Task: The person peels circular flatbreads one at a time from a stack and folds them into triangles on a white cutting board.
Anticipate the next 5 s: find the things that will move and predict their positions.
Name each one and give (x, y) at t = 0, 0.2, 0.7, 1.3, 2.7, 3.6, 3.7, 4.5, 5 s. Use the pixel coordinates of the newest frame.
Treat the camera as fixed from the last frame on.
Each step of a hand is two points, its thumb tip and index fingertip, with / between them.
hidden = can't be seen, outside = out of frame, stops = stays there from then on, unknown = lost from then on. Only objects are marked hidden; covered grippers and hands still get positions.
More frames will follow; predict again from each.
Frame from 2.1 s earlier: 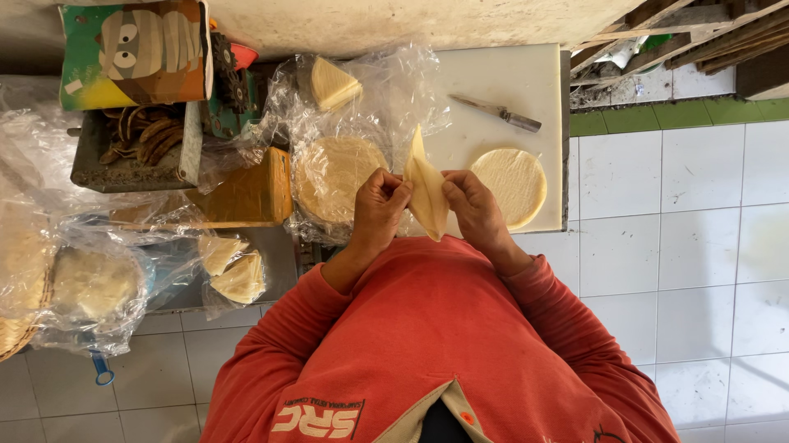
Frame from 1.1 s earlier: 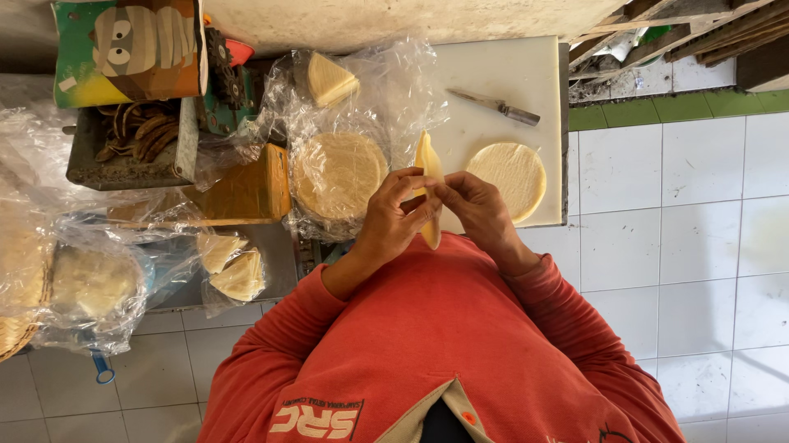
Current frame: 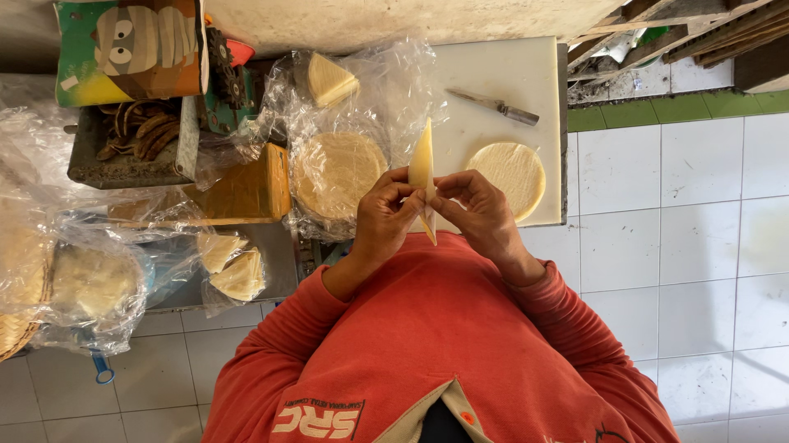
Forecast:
stack of thin round flatbreads: (424, 177) (425, 181) (421, 183) (422, 180) (420, 183) (405, 178) (397, 175) (336, 175) (338, 183)
thin round flatbread: hidden hidden hidden (435, 199) (431, 197) (459, 187) (460, 189) (566, 187) (524, 172)
left hand: (422, 194)/(428, 194) (420, 193)/(424, 193) (419, 191)/(418, 193) (423, 195)/(415, 196) (419, 181)/(421, 179) (379, 170)/(384, 175) (368, 161)/(372, 174) (297, 154)/(305, 145) (312, 164)/(316, 153)
right hand: (436, 201)/(439, 185) (444, 199)/(446, 183) (442, 199)/(445, 186) (441, 188)/(438, 184) (426, 194)/(433, 192) (472, 166)/(463, 165) (481, 168)/(471, 165) (539, 192)/(539, 189) (488, 185)/(490, 185)

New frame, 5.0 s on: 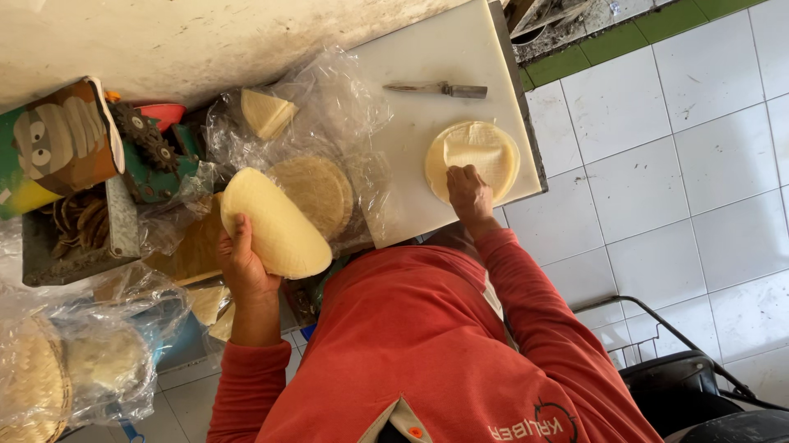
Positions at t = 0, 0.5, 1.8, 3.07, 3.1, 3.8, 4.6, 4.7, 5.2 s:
stack of thin round flatbreads: (275, 224) (282, 223) (346, 199) (366, 200) (367, 201) (373, 210) (257, 210) (275, 210) (272, 220)
thin round flatbread: hidden hidden hidden (378, 192) (380, 192) (405, 198) (533, 180) (519, 144) (474, 160)
left hand: (240, 215)/(245, 202) (249, 214)/(257, 203) (330, 187)/(340, 181) (360, 210)/(363, 214) (362, 210)/(364, 215) (352, 194)/(370, 207) (235, 201)/(247, 188) (241, 202)/(252, 189) (249, 211)/(260, 202)
right hand: (448, 175)/(450, 174) (429, 194)/(439, 173) (375, 240)/(373, 207) (383, 203)/(387, 192) (379, 209)/(387, 192) (411, 170)/(414, 175) (537, 156)/(533, 160) (500, 152)/(499, 148) (441, 172)/(445, 170)

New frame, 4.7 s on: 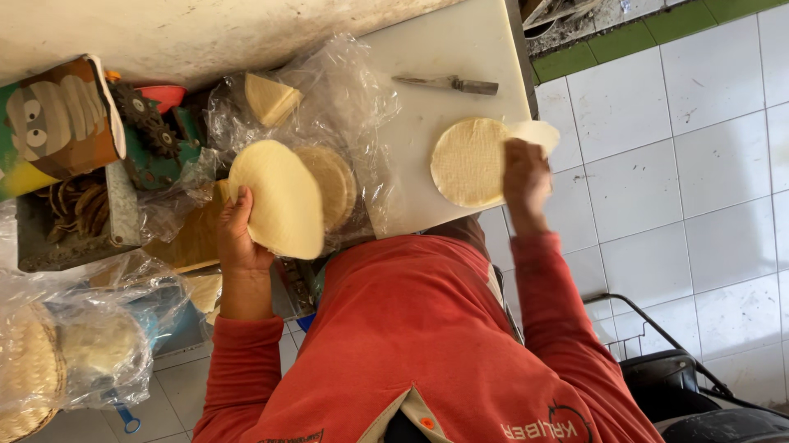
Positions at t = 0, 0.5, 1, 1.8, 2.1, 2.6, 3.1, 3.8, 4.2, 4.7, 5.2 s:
stack of thin round flatbreads: (277, 199) (274, 210) (287, 207) (298, 203) (297, 205) (301, 206) (307, 204) (360, 185) (359, 188) (353, 198) (358, 193)
thin round flatbread: (530, 139) (483, 154) (480, 159) (474, 158) (475, 158) (475, 157) (476, 156) (466, 168) stops
left hand: (243, 191)/(255, 177) (250, 200)/(263, 190) (261, 196)/(273, 188) (265, 196)/(279, 187) (268, 196)/(283, 189) (270, 197)/(284, 190) (280, 194)/(292, 188) (363, 199)/(366, 175) (359, 198)/(368, 193) (356, 201)/(370, 203) (372, 203)/(383, 202)
right hand: (510, 147)/(509, 143) (448, 165)/(452, 163) (434, 175)/(442, 162) (486, 175)/(502, 153) (509, 164)/(521, 155) (502, 164)/(507, 159) (484, 175)/(511, 152) (385, 209)/(378, 178) (383, 214)/(374, 197) (382, 224)/(368, 208) (381, 224)/(377, 206)

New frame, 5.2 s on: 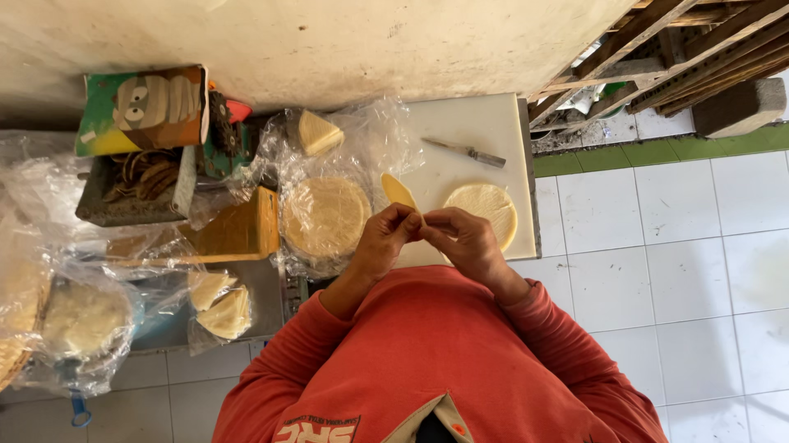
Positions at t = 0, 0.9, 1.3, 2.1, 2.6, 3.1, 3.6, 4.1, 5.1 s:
stack of thin round flatbreads: (406, 206) (414, 215) (419, 215) (413, 217) (417, 226) (420, 224) (423, 228) (362, 210) (324, 219)
thin round flatbread: hidden hidden hidden (430, 235) (427, 245) (436, 216) (449, 230) (469, 239) (500, 210)
left hand: (414, 217)/(422, 219) (424, 222)/(424, 223) (420, 223)/(424, 225) (422, 234)/(412, 239) (420, 226)/(422, 217) (420, 219)/(422, 217) (413, 204)/(420, 214) (328, 182)/(332, 176) (303, 198)/(309, 198)
right hand: (424, 232)/(422, 218) (430, 232)/(429, 221) (437, 224)/(430, 223) (431, 215)/(427, 217) (424, 227)/(426, 223) (436, 218)/(434, 206) (461, 196)/(452, 205) (521, 225)/(499, 219) (462, 223)/(475, 220)

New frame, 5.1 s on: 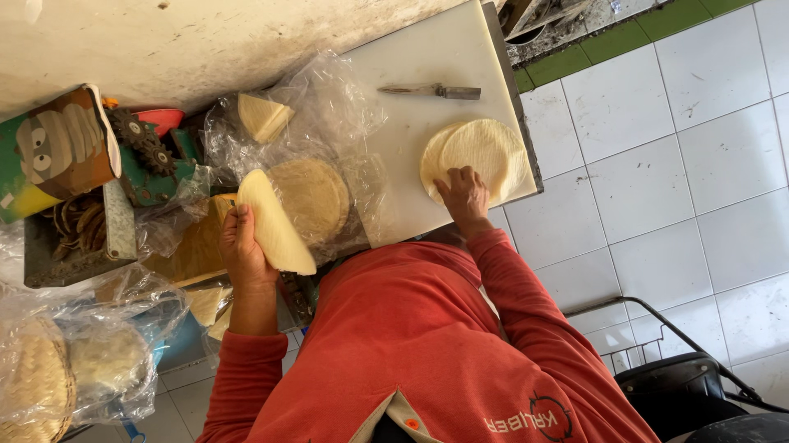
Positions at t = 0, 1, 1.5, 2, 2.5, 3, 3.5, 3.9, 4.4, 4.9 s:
stack of thin round flatbreads: (274, 223) (281, 222) (282, 221) (284, 223) (287, 225) (331, 200) (323, 206) (325, 208) (322, 204) (320, 212)
left hand: (243, 208)/(251, 205) (240, 209)/(249, 208) (242, 210)/(251, 211) (247, 213)/(256, 214) (253, 212)/(262, 212) (311, 186)/(323, 185) (327, 210)/(334, 201) (333, 210)/(330, 204) (335, 214)/(330, 205) (331, 215)/(327, 217)
right hand: (437, 182)/(449, 175) (430, 183)/(430, 181) (478, 160)/(482, 154) (490, 138)/(493, 136) (495, 135)/(498, 135) (363, 204)/(355, 180) (351, 209)/(337, 191) (348, 220)/(342, 204) (346, 219)/(343, 219) (353, 205)/(352, 204)

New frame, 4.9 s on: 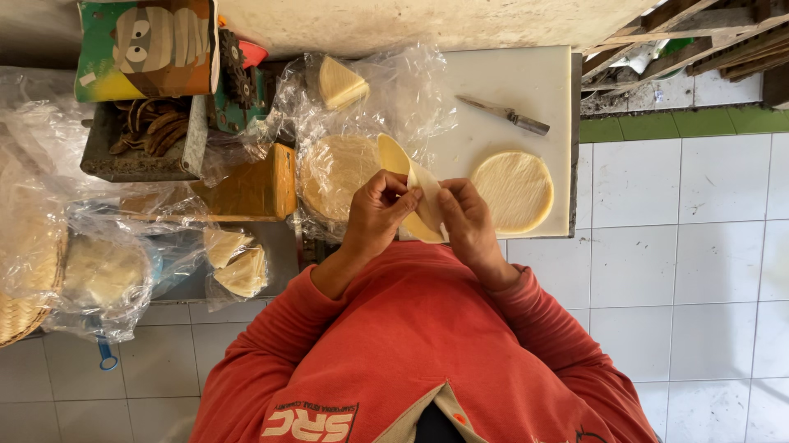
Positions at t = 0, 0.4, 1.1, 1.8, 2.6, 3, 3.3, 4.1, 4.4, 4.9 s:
stack of thin round flatbreads: (406, 187) (425, 179) (419, 184) (420, 204) (323, 189) (348, 188) (334, 192) (359, 184) (363, 185) (393, 156)
thin round flatbread: (427, 193) (447, 193) (455, 185) (452, 202) (545, 185) (477, 195) (511, 189) (514, 187) stops
left hand: (418, 193)/(410, 194) (416, 198)/(419, 173) (401, 178)/(413, 178) (411, 180)/(416, 201) (315, 173)/(324, 167) (320, 174)/(329, 166) (324, 175)/(332, 169) (345, 168)/(354, 165) (343, 167)/(353, 164) (346, 146)/(370, 130)
right hand: (442, 191)/(434, 189) (466, 173)/(459, 176) (477, 175)/(469, 177) (459, 175)/(457, 179) (537, 184)/(534, 186) (508, 175)/(504, 170) (541, 177)/(544, 164) (542, 176)/(557, 164) (541, 195)/(565, 179) (550, 193)/(557, 191)

